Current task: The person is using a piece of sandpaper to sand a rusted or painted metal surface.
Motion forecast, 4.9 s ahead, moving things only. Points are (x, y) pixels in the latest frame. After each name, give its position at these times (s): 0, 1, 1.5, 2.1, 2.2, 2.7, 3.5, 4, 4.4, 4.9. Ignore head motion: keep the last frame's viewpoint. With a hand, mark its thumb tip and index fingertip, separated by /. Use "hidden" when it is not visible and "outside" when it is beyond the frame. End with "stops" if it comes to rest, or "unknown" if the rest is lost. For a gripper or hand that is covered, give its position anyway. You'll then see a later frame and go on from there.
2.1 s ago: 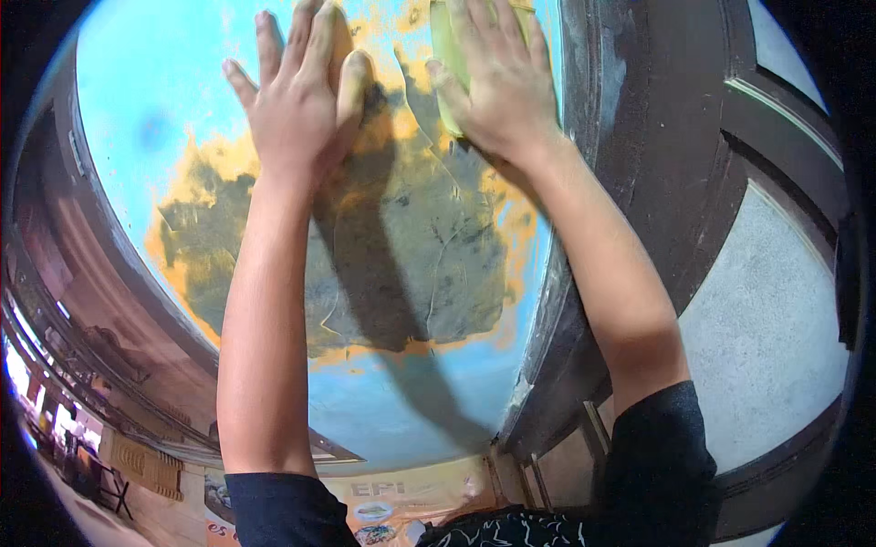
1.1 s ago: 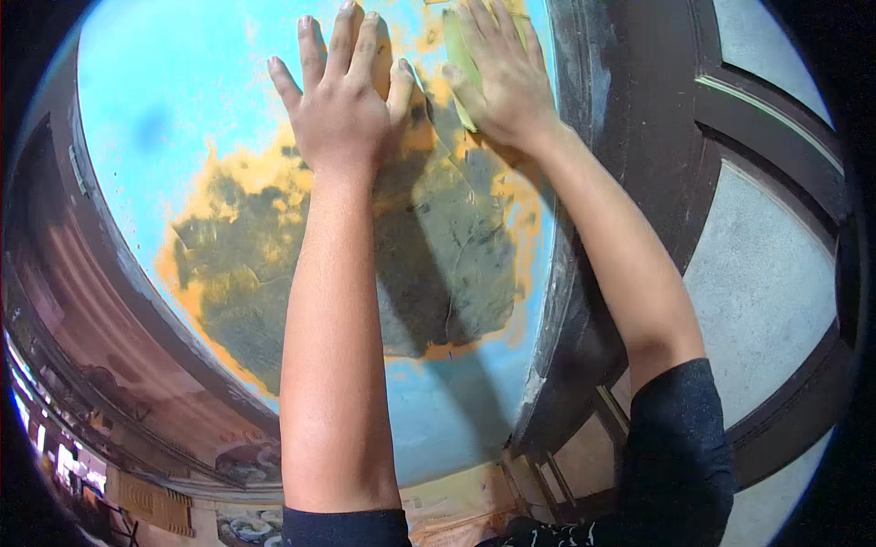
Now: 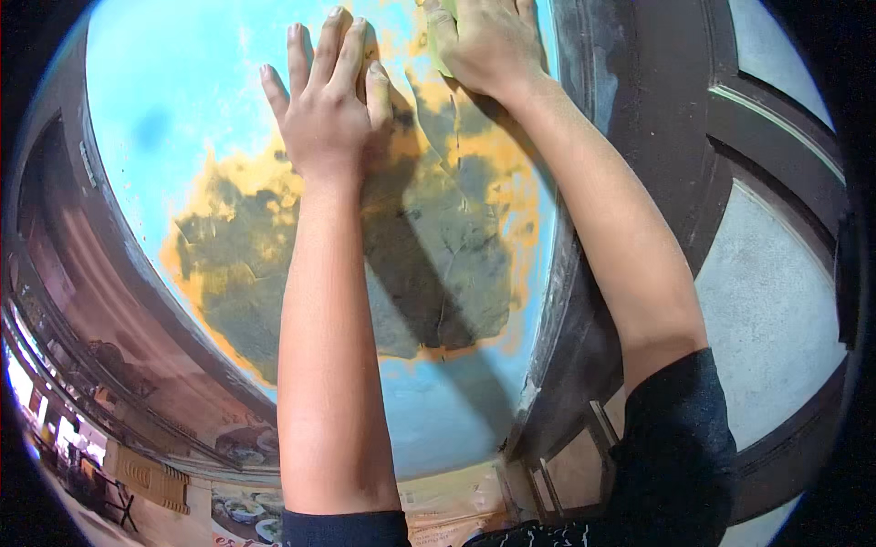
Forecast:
yellow-green sandpaper sheet: (474, 25) (480, 26) (459, 39) (427, 43) (416, 65) (422, 60) (423, 35) (440, 31) (432, 46) (427, 47)
left hand: (370, 63)/(367, 15) (359, 65)/(367, 15) (350, 72)/(341, 19) (348, 74)/(343, 20) (348, 74)/(341, 20) (351, 74)/(343, 21) (352, 71)/(346, 21) (355, 72)/(344, 22) (354, 70)/(354, 21) (356, 75)/(344, 22)
right hand: (421, 8)/outside (425, 8)/outside (408, 7)/outside (375, 21)/outside (372, 54)/outside (377, 41)/outside (381, 11)/outside (397, 11)/outside (391, 40)/outside unknown

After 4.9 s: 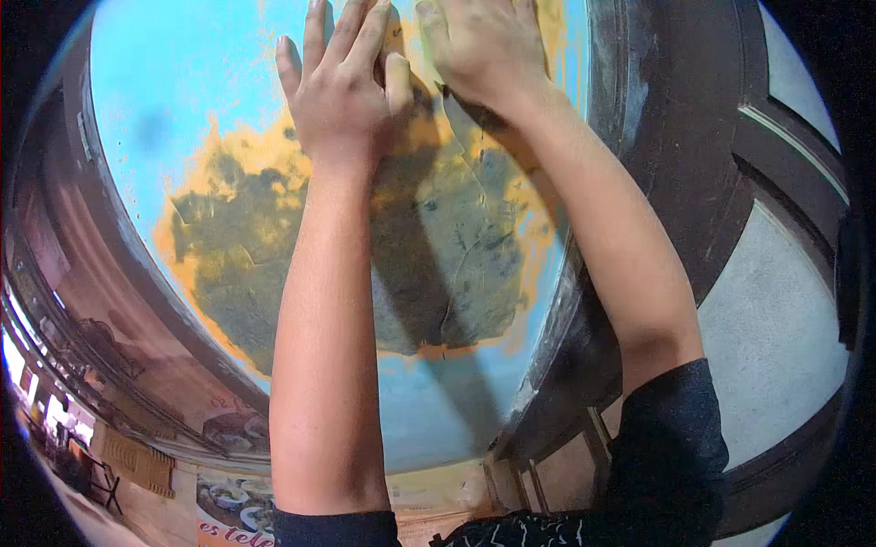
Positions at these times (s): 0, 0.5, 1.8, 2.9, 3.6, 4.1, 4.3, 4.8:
yellow-green sandpaper sheet: (459, 33) (454, 34) (459, 68) (451, 68) (523, 39) (522, 34) (468, 59) (468, 46)

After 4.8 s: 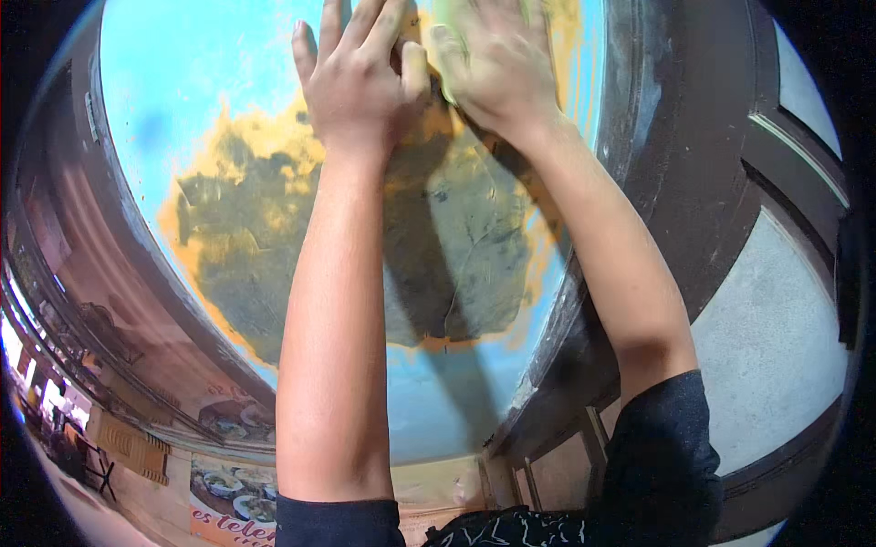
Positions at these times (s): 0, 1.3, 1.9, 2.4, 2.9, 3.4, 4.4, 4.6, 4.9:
yellow-green sandpaper sheet: (486, 38) (538, 39) (478, 51) (421, 49) (357, 58) (344, 60) (291, 68) (356, 31) (280, 90)
right hand: (449, 17)/outside (496, 11)/outside (437, 34)/outside (383, 49)/outside (316, 48)/outside (305, 48)/outside (239, 79)/(259, 12) (293, 23)/outside (236, 93)/(252, 25)

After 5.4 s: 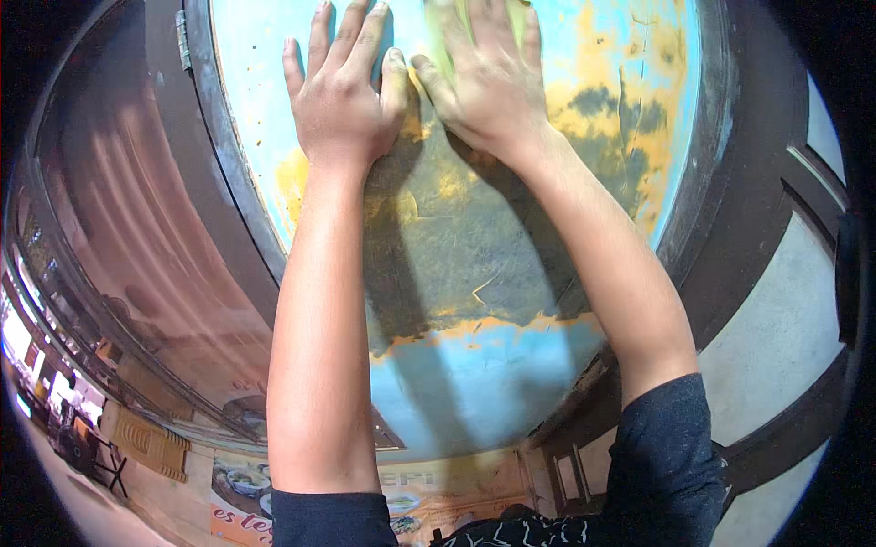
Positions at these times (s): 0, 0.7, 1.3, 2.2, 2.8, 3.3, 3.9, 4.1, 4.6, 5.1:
yellow-green sandpaper sheet: (479, 52) (500, 24) (493, 49) (402, 49) (409, 119) (395, 29) (381, 60) (380, 27) (390, 74) (385, 88)
right hand: (421, 50)/outside (443, 4)/outside (443, 21)/outside (344, 24)/outside (356, 159)/(376, 67) (329, 12)/outside (336, 54)/outside (330, 7)/outside (347, 71)/(363, 7) (346, 84)/(367, 18)

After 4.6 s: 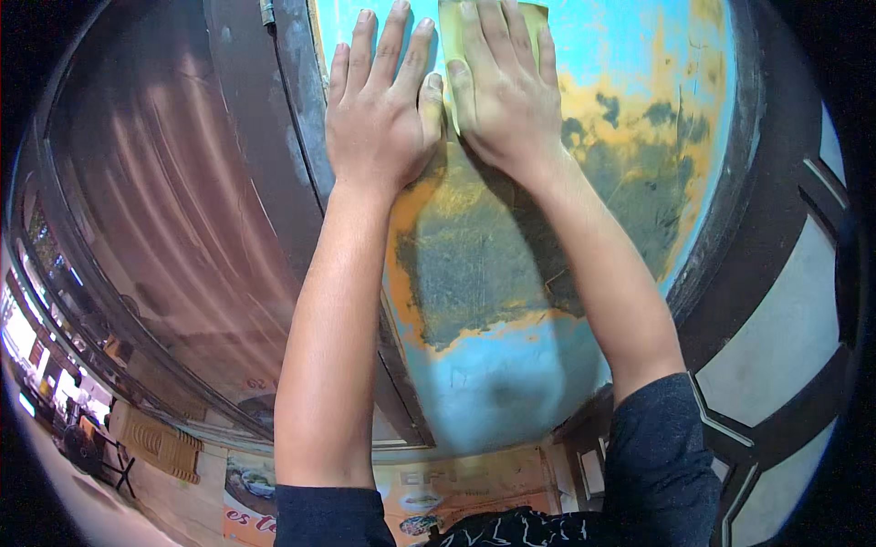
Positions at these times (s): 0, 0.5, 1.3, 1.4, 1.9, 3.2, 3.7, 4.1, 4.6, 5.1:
yellow-green sandpaper sheet: (495, 66) (490, 78) (481, 65) (495, 40) (486, 82) (481, 72) (475, 61) (470, 72) (479, 66) (451, 101)
left hand: (430, 76)/(421, 23) (433, 76)/(432, 24) (425, 77)/(411, 23) (430, 77)/(423, 23) (417, 77)/(404, 23) (425, 76)/(419, 25) (420, 82)/(411, 23) (431, 94)/(434, 38) (490, 56)/(486, 14) (496, 78)/(486, 24)
right hand: (453, 56)/outside (452, 68)/(474, 7) (455, 53)/outside (457, 18)/outside (455, 72)/(469, 14) (455, 61)/(470, 3) (433, 45)/outside (505, 59)/(503, 1) (497, 65)/outside unknown

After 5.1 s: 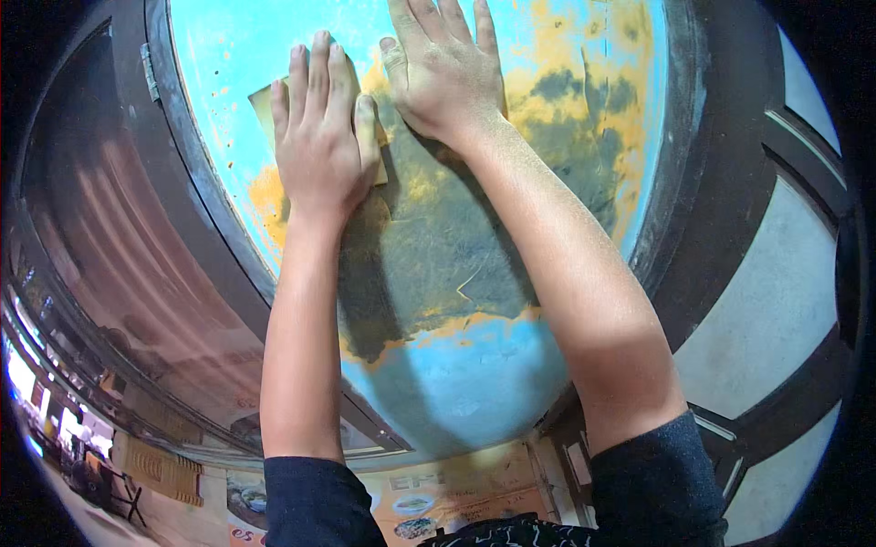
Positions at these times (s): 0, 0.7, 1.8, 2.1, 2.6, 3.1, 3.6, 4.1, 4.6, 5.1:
yellow-green sandpaper sheet: (318, 131) (301, 100) (273, 69) (315, 72) (309, 91) (304, 100) (277, 100) (307, 97) stops
left hand: (360, 95)/(340, 44) (327, 48)/(290, 10) (332, 41)/outside (367, 62)/(347, 10) (357, 90)/(333, 35) (356, 108)/(336, 51) (335, 99)/(301, 45) (361, 113)/(336, 52) (364, 105)/(344, 47) (361, 99)/(325, 42)

